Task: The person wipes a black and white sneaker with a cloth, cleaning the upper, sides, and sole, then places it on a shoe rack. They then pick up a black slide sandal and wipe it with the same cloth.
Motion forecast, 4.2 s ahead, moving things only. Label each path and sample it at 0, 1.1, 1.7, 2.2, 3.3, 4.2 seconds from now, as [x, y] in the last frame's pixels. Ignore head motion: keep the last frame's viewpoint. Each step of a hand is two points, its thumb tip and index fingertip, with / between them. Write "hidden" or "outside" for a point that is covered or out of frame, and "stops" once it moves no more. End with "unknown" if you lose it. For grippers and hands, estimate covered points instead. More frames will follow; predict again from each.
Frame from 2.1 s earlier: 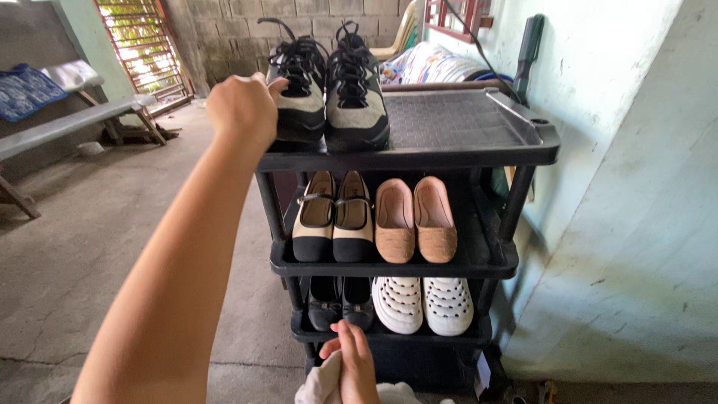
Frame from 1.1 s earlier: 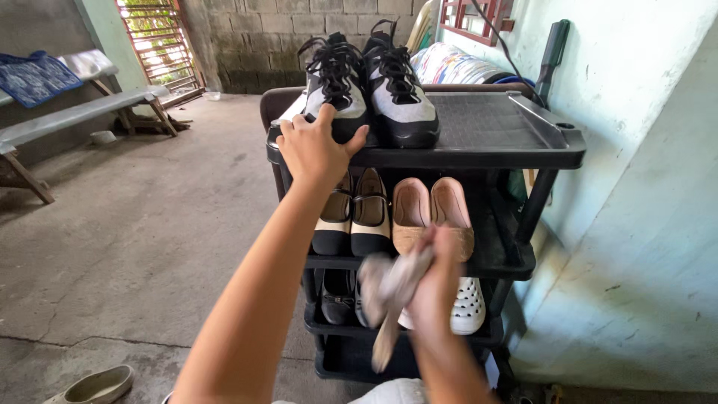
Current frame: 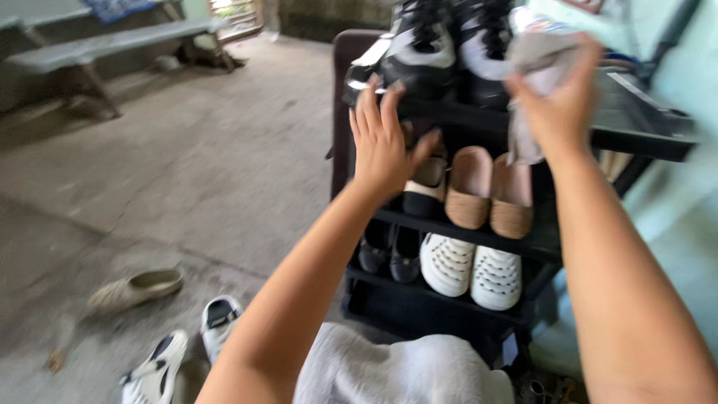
light gray cloth: [538, 79] [289, 293] [281, 292] [280, 296] [275, 306] [324, 225]
black slide sandal: hidden outside outside outside outside [212, 283]
left hand: [429, 139]/[391, 88] outside outside outside outside [181, 285]/[194, 269]
right hand: [516, 86]/[582, 38] [294, 276]/[289, 274] [281, 271]/[278, 265] [280, 275]/[277, 268] [282, 276]/[277, 274] [358, 207]/[346, 204]

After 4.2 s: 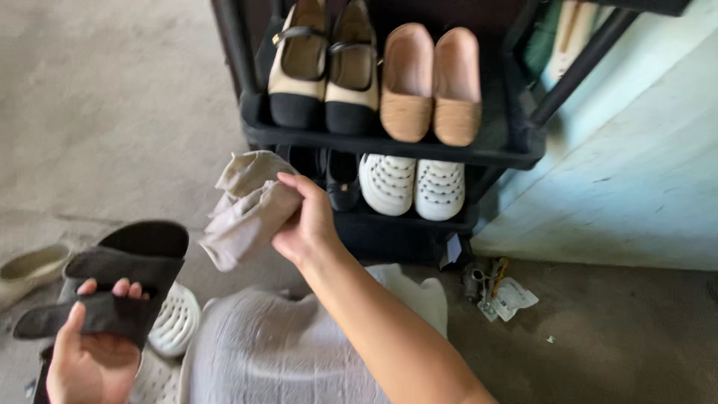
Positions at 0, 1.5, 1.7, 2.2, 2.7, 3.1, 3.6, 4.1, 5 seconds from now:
light gray cloth: [247, 208] [312, 225] [307, 228] [298, 217] [274, 226] [258, 239] [316, 222] [264, 230] [175, 279]
black slide sandal: [112, 303] [219, 204] [218, 200] [216, 205] [222, 216] [219, 215] [203, 209] [212, 204] [237, 203]
left hand: [75, 308]/[91, 284] [175, 214]/[201, 189] [162, 211]/[208, 181] [144, 229]/[218, 170] [220, 207]/[256, 186] [225, 208]/[266, 198] [136, 221]/[184, 162] [149, 224]/[213, 165] [179, 225]/[247, 197]
right hand: [285, 181]/[272, 176] [324, 204]/[321, 198] [313, 208]/[318, 197] [287, 215]/[298, 206] [262, 231]/[270, 219] [251, 250]/[261, 229] [314, 205]/[323, 195] [247, 242]/[259, 208] [191, 309]/[174, 276]

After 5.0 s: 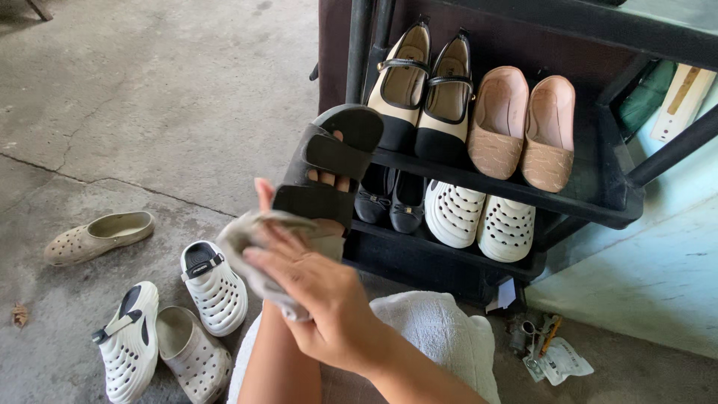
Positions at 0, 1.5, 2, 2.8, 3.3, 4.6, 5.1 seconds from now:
light gray cloth: [264, 252] [342, 217] [312, 230] [403, 216] [383, 199] [396, 214] [381, 214]
black slide sandal: [322, 182] [309, 184] [318, 180] [311, 183] [336, 194] [327, 190] [330, 188]
left hand: [256, 195]/[321, 176] [241, 192]/[320, 152] [258, 190]/[332, 175] [219, 194]/[286, 134] [267, 182]/[356, 153] [226, 186]/[316, 142] [229, 189]/[306, 137]
right hand: [275, 286]/[263, 250] [327, 231]/[344, 193] [303, 258]/[302, 222] [428, 193]/[431, 179] [367, 207]/[388, 172] [414, 200]/[419, 182] [382, 204]/[391, 180]

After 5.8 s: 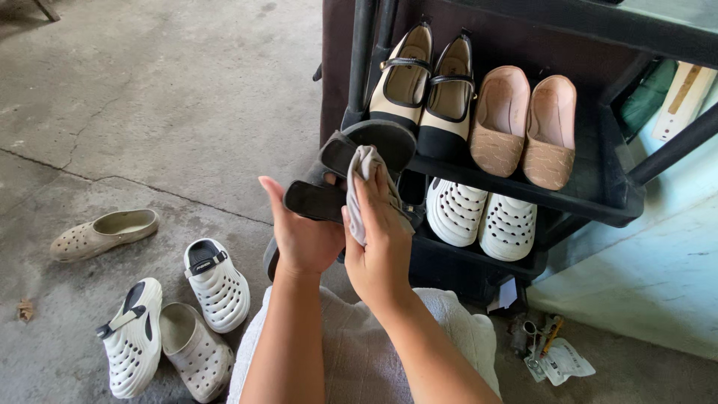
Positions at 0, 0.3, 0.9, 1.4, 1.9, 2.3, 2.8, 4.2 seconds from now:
light gray cloth: [365, 191] [361, 193] [409, 213] [368, 231] [368, 247] [382, 235] [382, 236] [344, 200]
black slide sandal: [334, 189] [331, 197] [318, 179] [314, 179] [320, 178] [343, 181] [327, 187] [313, 176]
left hand: [261, 179]/[338, 167] [279, 179]/[360, 165] [221, 183]/[303, 128] [221, 191]/[294, 135] [324, 199]/[345, 182] [246, 171]/[262, 174] [276, 174]/[323, 175] [334, 205]/[298, 163]
right hand: [349, 206]/[360, 165] [341, 212]/[345, 173] [423, 181]/[430, 163] [332, 238]/[354, 197] [363, 201]/[366, 192] [385, 188]/[389, 179] [383, 192]/[385, 182] [345, 225]/[328, 194]

